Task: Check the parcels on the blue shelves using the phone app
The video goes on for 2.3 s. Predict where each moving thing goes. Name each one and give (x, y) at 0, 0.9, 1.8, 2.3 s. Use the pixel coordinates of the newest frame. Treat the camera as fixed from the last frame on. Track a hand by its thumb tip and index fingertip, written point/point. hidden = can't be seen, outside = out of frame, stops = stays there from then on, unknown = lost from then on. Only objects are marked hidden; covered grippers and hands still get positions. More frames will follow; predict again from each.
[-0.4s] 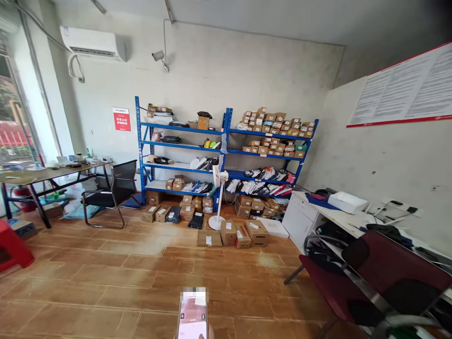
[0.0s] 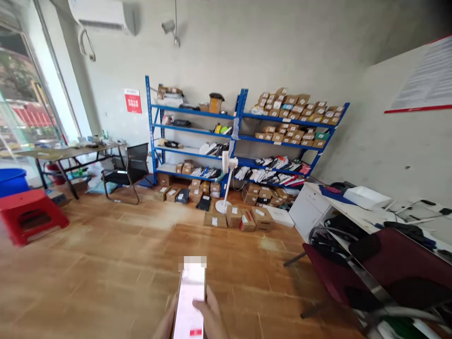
smartphone: (190, 303) (191, 300) (193, 296) (195, 293)
right hand: (193, 296)/(192, 284) (197, 294)/(193, 279) (201, 295)/(194, 281) (197, 319)/(195, 281)

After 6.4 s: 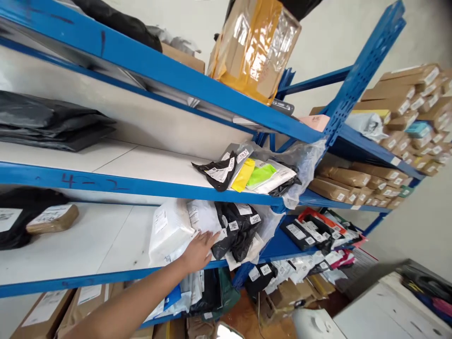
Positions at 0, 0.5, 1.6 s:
smartphone: hidden (201, 267) (185, 233)
white padded parcel: (169, 231) (162, 226) (155, 224)
light grey plastic mailer: (205, 222) (194, 222) (194, 222)
left hand: (208, 250)/(217, 232) (174, 232)/(171, 229) (163, 235)/(159, 233)

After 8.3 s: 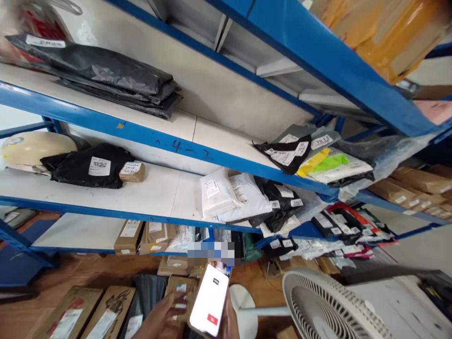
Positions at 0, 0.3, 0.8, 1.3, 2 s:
smartphone: hidden (183, 314) outside outside hidden
left hand: (171, 292)/(185, 295) (174, 281)/(193, 287) (188, 328)/(202, 324) outside unknown

